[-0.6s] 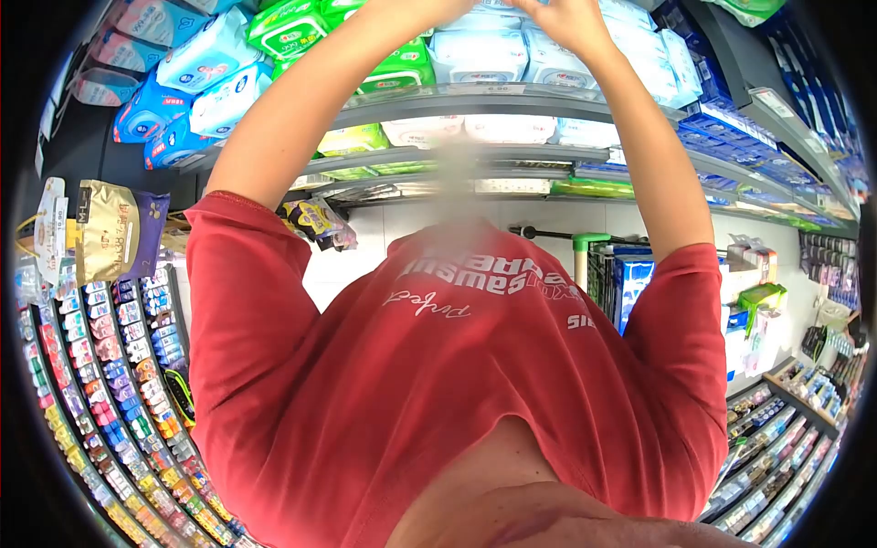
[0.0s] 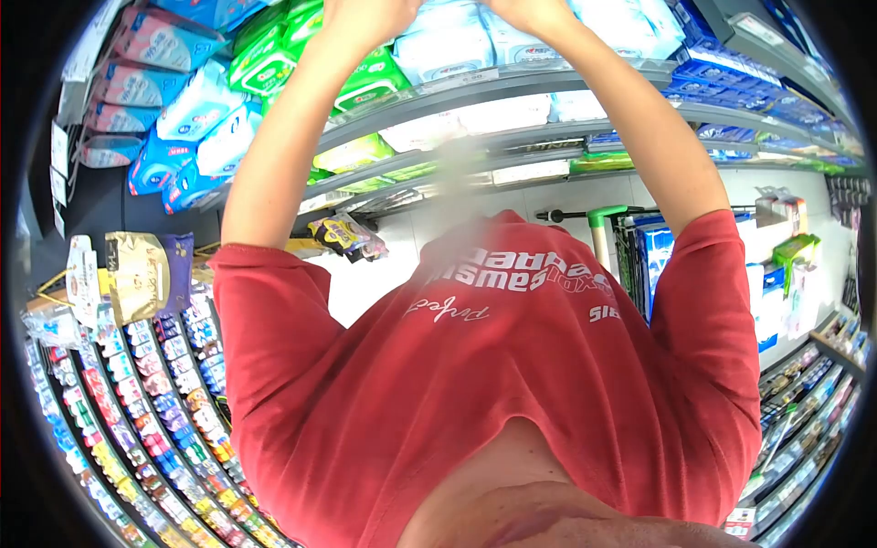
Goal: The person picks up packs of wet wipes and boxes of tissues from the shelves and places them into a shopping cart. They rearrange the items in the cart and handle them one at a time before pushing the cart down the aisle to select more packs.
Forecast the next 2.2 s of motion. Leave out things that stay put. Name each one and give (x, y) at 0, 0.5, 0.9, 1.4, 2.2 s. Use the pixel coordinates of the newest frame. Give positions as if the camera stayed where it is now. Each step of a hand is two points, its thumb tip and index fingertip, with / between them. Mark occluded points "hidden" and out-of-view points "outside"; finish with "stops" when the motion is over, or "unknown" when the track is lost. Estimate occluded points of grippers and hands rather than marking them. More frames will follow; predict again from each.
white pack of wet wipes: hidden (735, 239) (735, 239) (733, 241) (668, 171)
left hand: outside (616, 128)/(626, 119) (708, 233)/(722, 217) (727, 252)/(715, 226) (668, 186)/(649, 150)
right hand: outside (684, 137)/(686, 129) (736, 246)/(745, 242) (739, 255)/(756, 252) (687, 168)/(701, 151)

